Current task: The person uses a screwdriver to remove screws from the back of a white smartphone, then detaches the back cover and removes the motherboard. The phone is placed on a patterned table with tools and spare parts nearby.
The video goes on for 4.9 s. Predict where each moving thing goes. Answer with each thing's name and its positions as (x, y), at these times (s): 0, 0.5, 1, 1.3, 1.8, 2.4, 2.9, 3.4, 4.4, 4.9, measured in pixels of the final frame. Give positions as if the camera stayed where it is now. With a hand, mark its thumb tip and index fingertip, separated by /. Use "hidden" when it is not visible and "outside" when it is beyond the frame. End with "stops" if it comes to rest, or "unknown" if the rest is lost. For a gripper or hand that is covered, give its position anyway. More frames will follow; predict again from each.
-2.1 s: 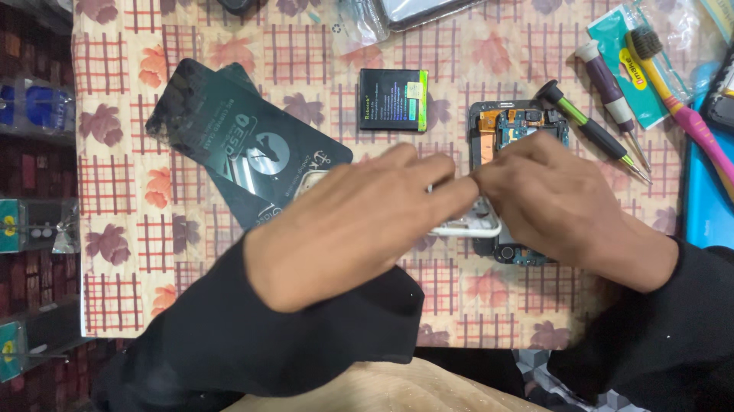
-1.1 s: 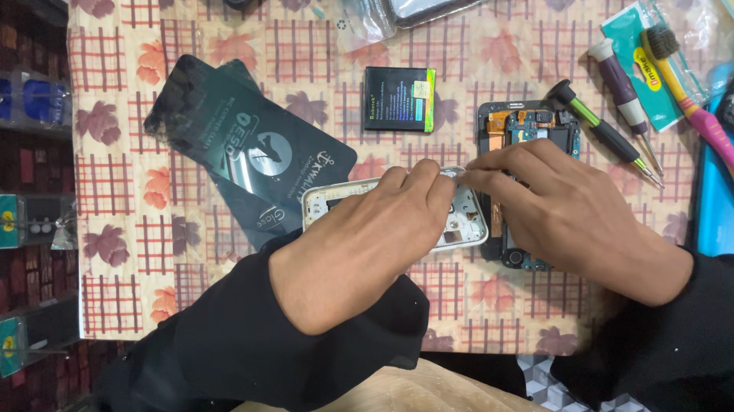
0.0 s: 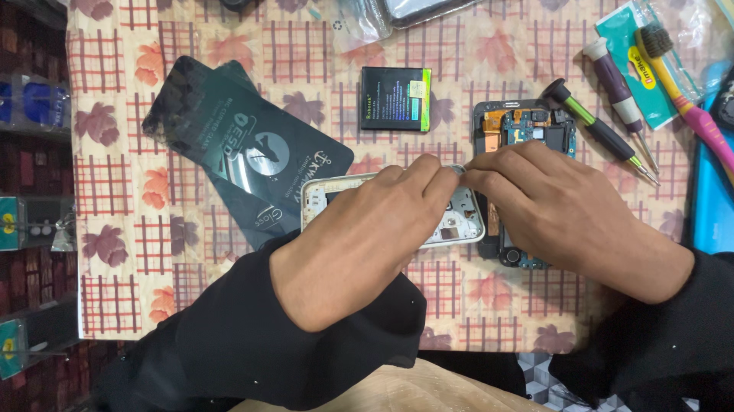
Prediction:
white phone back frame: (392, 209) (388, 207) (395, 199) (432, 154) (421, 171) (415, 167) (410, 156) (404, 177) (408, 184) (413, 190)
purple and white screwdriver: (617, 94) (617, 94) (617, 94) (617, 94) (617, 94) (617, 94) (617, 94) (667, 119) (549, 251) (524, 264)
left hand: (394, 232)/(436, 185) (392, 231)/(443, 186) (431, 224)/(448, 142) (428, 171)/(443, 117) (435, 174)/(435, 81) (418, 170)/(411, 106) (410, 157)/(401, 102) (418, 162)/(411, 100) (420, 169)/(413, 99) (419, 174)/(414, 112)
right hand: (500, 198)/(474, 179) (504, 192)/(474, 176) (499, 197)/(477, 166) (519, 178)/(521, 143) (518, 186)/(517, 157) (562, 180)/(561, 157) (667, 109)/(665, 95) (652, 120)/(644, 119) (637, 285)/(532, 218) (581, 310)/(516, 229)

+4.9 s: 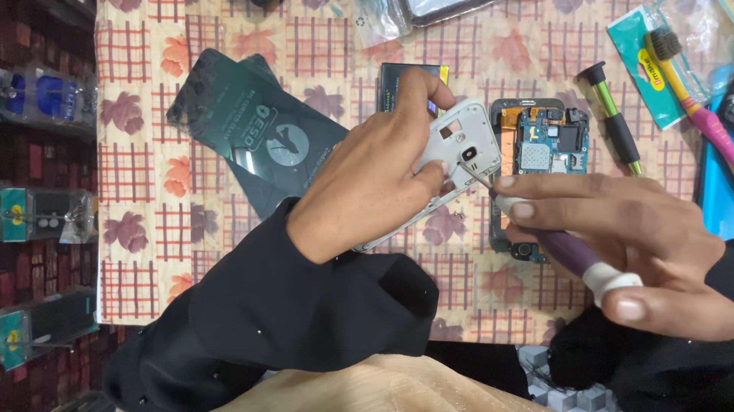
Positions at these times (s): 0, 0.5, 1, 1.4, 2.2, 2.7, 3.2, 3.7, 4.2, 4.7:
white phone back frame: (429, 177) (439, 175) (441, 174) (445, 173) (405, 178) stops
purple and white screwdriver: (556, 240) (589, 233) (612, 246) (613, 256) (710, 220) (665, 173) (562, 162) (550, 163) (556, 163) (547, 166)
left hand: (435, 162)/(434, 99) (441, 169)/(440, 105) (449, 171)/(440, 109) (452, 172)/(439, 116) (431, 197)/(452, 169) (424, 223)/(445, 158) (442, 232)/(454, 133) stops
right hand: (599, 298)/(532, 219) (603, 274)/(541, 208) (664, 270)/(545, 234) (617, 272)/(532, 224) (642, 210)/(689, 167) (564, 179)/(664, 132) (487, 171)/(584, 123) (487, 173)/(579, 134) (493, 173)/(591, 133) (484, 172)/(569, 138)

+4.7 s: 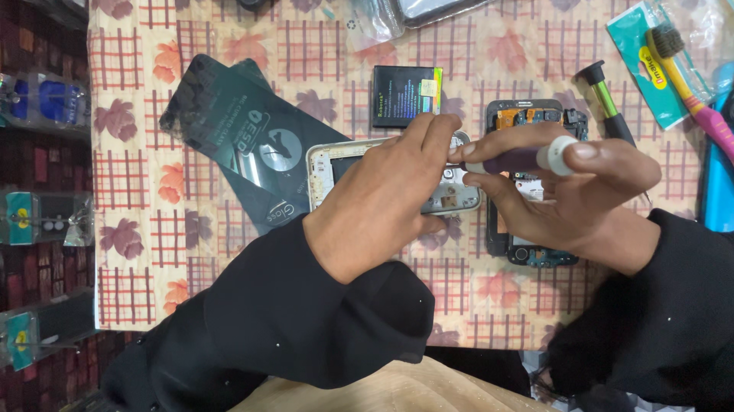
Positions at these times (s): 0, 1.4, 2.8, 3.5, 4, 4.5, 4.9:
white phone back frame: (395, 177) (436, 140) (397, 156) (414, 170) (406, 146) (409, 138) (369, 126)
purple and white screwdriver: (518, 160) (665, 46) (632, 71) stops
left hand: (440, 229)/(449, 130) (445, 163)/(408, 159) (425, 135)/(419, 118) (457, 148)/(455, 127) (430, 124)/(425, 110) (429, 107)/(420, 29) (372, 99)/(358, 39)
right hand: (474, 170)/(549, 133) (600, 104)/(612, 66) (580, 116)/(578, 107) (483, 145)/(497, 142) (477, 205)/(479, 189) (570, 159)/(574, 135) (596, 132)/(605, 99)

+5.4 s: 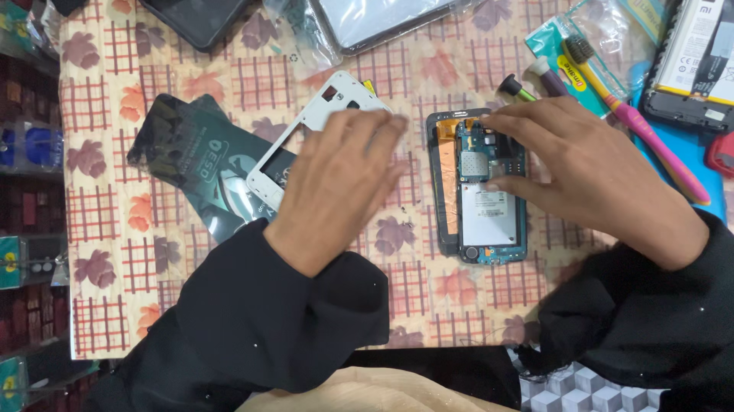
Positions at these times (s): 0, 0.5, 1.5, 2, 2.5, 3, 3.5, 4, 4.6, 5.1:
black phone chassis with silver battery bay: (492, 190) (490, 193) (491, 203) (490, 217) (494, 219) (482, 211) (483, 217) (480, 210) (478, 205) (438, 158)
blue motherboard: (484, 158) (484, 162) (485, 175) (484, 199) (488, 204) (477, 194) (480, 198) (475, 193) (472, 185) (423, 133)
left hand: (402, 170)/(397, 120) (436, 220)/(445, 140) (455, 203)/(440, 131) (459, 219)/(456, 180) (463, 226)/(460, 189) (454, 210)/(451, 176) (457, 215)/(451, 179) (451, 207)/(450, 177) (451, 213)/(445, 171) (407, 162)/(388, 125)
right hand: (496, 190)/(491, 121) (493, 191)/(489, 120) (490, 199)/(499, 118) (522, 165)/(510, 120) (522, 168)/(556, 133) (566, 126)/(533, 115) (506, 176)/(497, 160) (497, 210)/(487, 166) (490, 203)/(487, 163) (527, 136)/(520, 114)

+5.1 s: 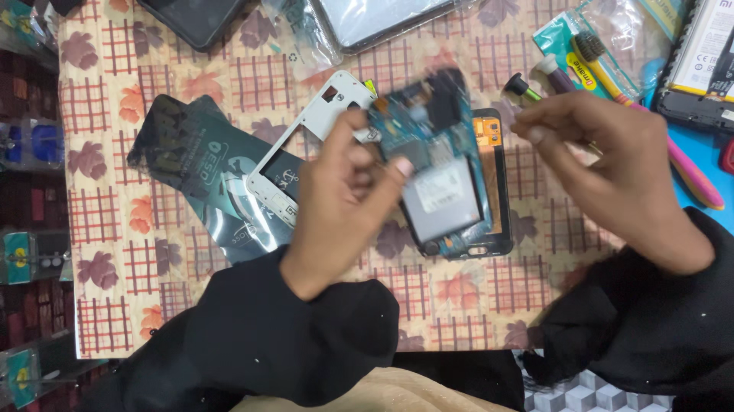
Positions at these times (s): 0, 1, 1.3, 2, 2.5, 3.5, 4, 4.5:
black phone chassis with silver battery bay: (434, 164) (456, 173) (502, 178) (491, 190) (481, 192) (493, 192) stops
blue motherboard: (420, 135) (450, 148) (489, 145) (483, 158) (475, 160) (487, 156) stops
left hand: (404, 164)/(385, 125) (430, 182)/(423, 137) (398, 176)/(412, 146) (398, 202)/(424, 157) (408, 201)/(428, 149) (435, 150)/(438, 141) stops
right hand: (533, 136)/(527, 112) (508, 176)/(503, 98) (532, 177)/(525, 111) (525, 187)/(525, 121) (515, 196)/(521, 126) (526, 191)/(528, 122) (523, 195)/(524, 130) (517, 195)/(517, 136)

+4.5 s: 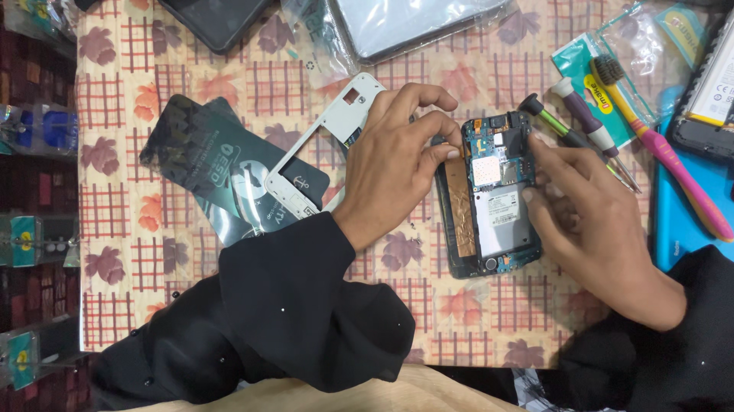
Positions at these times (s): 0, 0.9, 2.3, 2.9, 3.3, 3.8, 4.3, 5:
black phone chassis with silver battery bay: (501, 192) (511, 192) (523, 200) (507, 203) (505, 204) (500, 204) (506, 202) (497, 200)
blue motherboard: (498, 160) (502, 162) (520, 168) (505, 172) (504, 174) (501, 184) (379, 124) (350, 141)
left hand: (453, 150)/(453, 146) (463, 158)/(452, 134) (463, 151)/(461, 136) (483, 179)/(489, 124) (477, 162)/(475, 142) (474, 163)/(472, 147) (364, 74)/(358, 51) (490, 214)/(471, 184)
right hand: (529, 198)/(532, 140) (549, 194)/(525, 145) (542, 189)/(581, 143) (527, 202)/(573, 123) (544, 195)/(559, 125) (533, 198)/(529, 156) (527, 210)/(532, 154) (528, 217)/(538, 149)

